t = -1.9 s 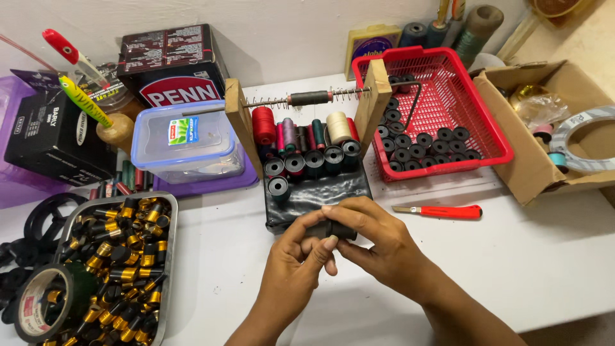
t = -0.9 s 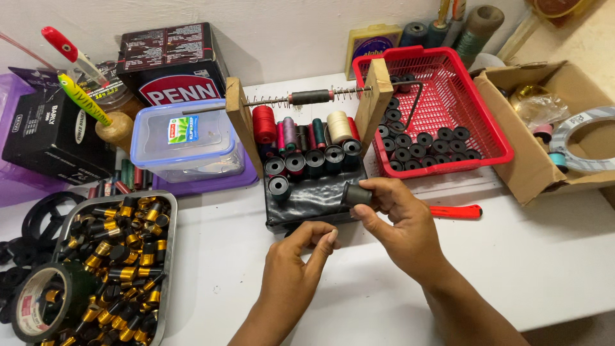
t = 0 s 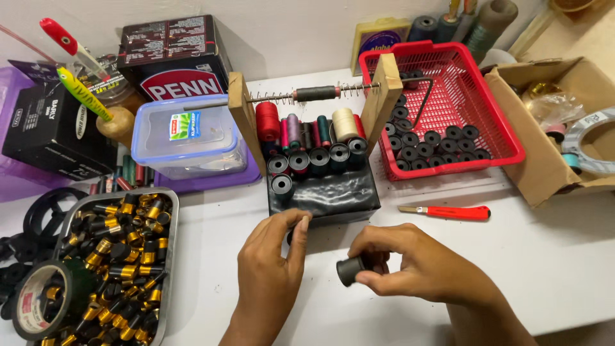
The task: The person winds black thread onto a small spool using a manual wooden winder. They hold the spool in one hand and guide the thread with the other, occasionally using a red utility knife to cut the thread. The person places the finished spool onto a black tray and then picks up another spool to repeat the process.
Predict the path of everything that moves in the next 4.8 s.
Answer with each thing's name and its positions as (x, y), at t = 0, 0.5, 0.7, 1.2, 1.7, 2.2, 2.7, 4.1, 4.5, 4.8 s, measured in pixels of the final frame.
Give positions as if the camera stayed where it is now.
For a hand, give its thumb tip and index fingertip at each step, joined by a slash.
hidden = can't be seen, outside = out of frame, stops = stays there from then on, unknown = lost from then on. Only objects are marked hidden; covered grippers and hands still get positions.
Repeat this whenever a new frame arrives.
small spool of black thread: (352, 270) (363, 200) (365, 197) (363, 200) (357, 219) (352, 236) (365, 202) (351, 241) (348, 252) (352, 256)
left hand: (303, 224)/(305, 218) (321, 243)/(325, 244) (323, 242)/(326, 244) (327, 239)/(331, 239) (329, 239)/(332, 220) (306, 231)/(304, 224) (325, 245)/(326, 247) (331, 261)/(337, 271) (328, 254)/(334, 259) (332, 249)/(337, 250)
right hand: (360, 279)/(355, 269) (362, 219)/(371, 196) (363, 216)/(375, 194) (367, 215)/(374, 198) (372, 218)/(368, 215) (355, 252)/(359, 234) (365, 223)/(377, 199) (353, 247)/(354, 230) (357, 261)/(356, 234) (361, 259)/(351, 237)

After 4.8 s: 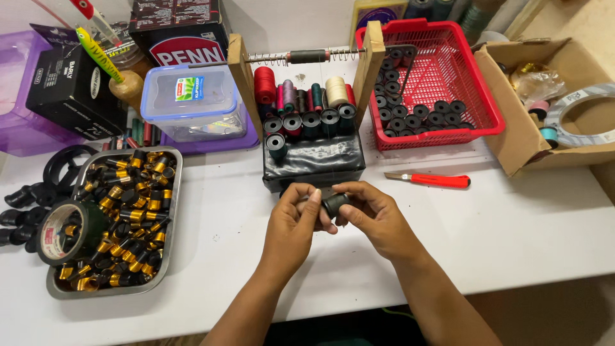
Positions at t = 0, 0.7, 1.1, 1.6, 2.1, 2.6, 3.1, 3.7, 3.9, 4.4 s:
small spool of black thread: (335, 204) (349, 200) (353, 211) (351, 214) (350, 219) (348, 223) (337, 231) (330, 251) (335, 254) (326, 254)
red utility knife: (431, 179) (431, 179) (431, 179) (431, 179) (431, 179) (431, 179) (431, 179) (431, 179) (431, 179) (421, 186)
left hand: (317, 195)/(322, 198) (340, 196)/(347, 203) (332, 200)/(338, 199) (345, 158)/(352, 174) (335, 122)/(340, 136) (328, 119)/(336, 132) (322, 128)/(333, 142) (326, 273)/(319, 242) (339, 264)/(335, 245) (329, 266)/(324, 249)
right hand: (343, 207)/(336, 189) (359, 204)/(354, 187) (363, 217)/(357, 197) (358, 221)/(353, 202) (358, 224)/(352, 207) (353, 231)/(348, 214) (343, 233)/(337, 223) (337, 252)/(333, 248) (339, 255)/(335, 252) (424, 193)/(427, 187)

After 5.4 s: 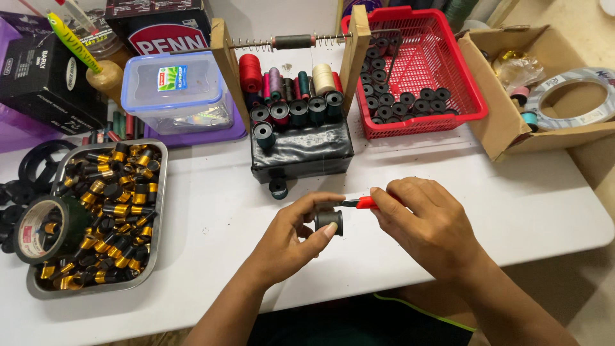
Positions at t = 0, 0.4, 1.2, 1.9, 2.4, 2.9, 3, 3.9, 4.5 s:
small spool of black thread: (329, 222) (333, 215) (326, 272) (300, 221) (306, 250) (321, 210) (321, 178) (283, 130) (281, 128)
red utility knife: (369, 203) (372, 192) (434, 169) (430, 158) stops
left hand: (331, 228)/(345, 202) (338, 222)/(342, 208) (332, 283)/(314, 210) (311, 245)/(293, 204) (313, 265)/(303, 231) (268, 226)/(252, 194) (258, 191)/(241, 169) (268, 150)/(254, 135) (267, 149)/(253, 133)
right hand: (378, 200)/(374, 194) (380, 196)/(380, 184) (435, 178)/(438, 171) (354, 216)/(350, 192) (318, 261)/(305, 236) (332, 223)/(326, 198) (328, 191)/(321, 165) (294, 138)/(292, 130) (290, 134)/(287, 128)

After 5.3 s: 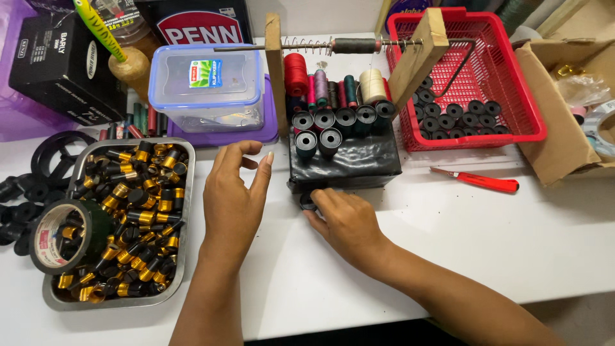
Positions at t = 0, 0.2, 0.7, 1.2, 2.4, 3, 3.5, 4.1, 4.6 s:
small spool of black thread: (330, 142) (330, 142) (330, 142) (330, 142) (330, 142) (330, 142) (321, 205) stops
small spool of teal thread: (307, 201) (312, 216) (424, 154) (440, 152) (312, 198) (306, 203) (301, 203) stops
left hand: (268, 157)/(259, 147) (264, 153)/(257, 148) (364, 198)/(361, 178) (363, 204)/(359, 189) (317, 244)/(321, 228) (305, 227)/(290, 200) (302, 218)/(293, 202) (289, 225)/(273, 200) (281, 221)/(265, 195)
right hand: (310, 211)/(314, 200) (319, 227)/(322, 205) (446, 160)/(445, 145) (464, 157)/(462, 148) (315, 205)/(323, 206) (353, 221)/(357, 212) (330, 226)/(327, 220) (339, 245)/(344, 245) (448, 184)/(445, 181)

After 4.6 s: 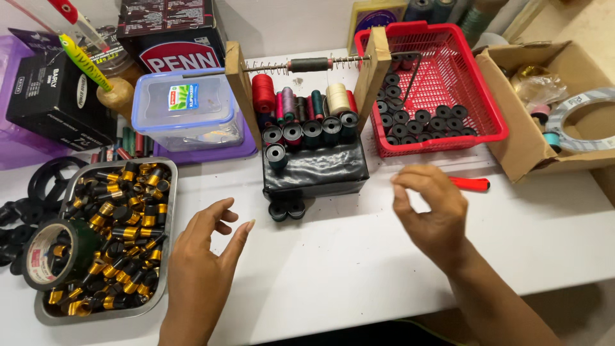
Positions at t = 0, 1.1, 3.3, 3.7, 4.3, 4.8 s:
empty black plastic spool: hidden hidden hidden (274, 149) (312, 151) (313, 155)
left hand: (248, 228)/(233, 205) (275, 260)/(273, 245) (41, 174)/(24, 170) (261, 166)/(252, 168) (314, 164)/(308, 140) (305, 155)/(311, 149)
right hand: (398, 185)/(396, 182) (466, 164)/(461, 164) (412, 151)/(408, 152) (290, 178)/(292, 137) (317, 167)/(318, 145) (321, 165)/(315, 148)

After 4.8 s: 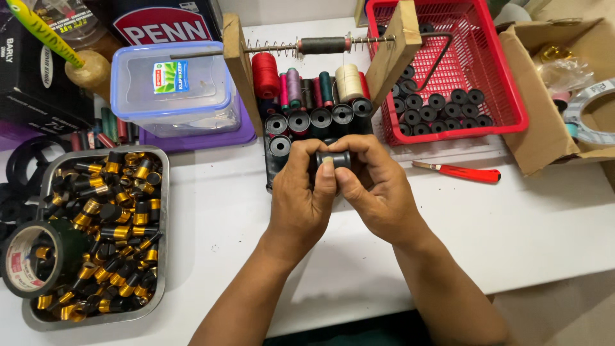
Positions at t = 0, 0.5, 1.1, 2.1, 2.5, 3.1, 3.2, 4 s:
empty black plastic spool: (333, 161) (338, 164) (471, 56) (313, 154) (314, 158) hidden hidden hidden
left hand: (325, 162)/(329, 151) (329, 163)/(332, 157) (311, 110)/(308, 94) (277, 177)/(272, 154) (298, 95)/(298, 70) (344, 109)/(348, 91) (355, 104)/(358, 74) (338, 118)/(334, 89)
right hand: (341, 170)/(333, 148) (344, 175)/(340, 152) (483, 68)/(496, 46) (310, 168)/(318, 139) (328, 154)/(342, 124) (397, 49)/(375, 30) (396, 47)/(362, 33) (369, 52)/(330, 15)

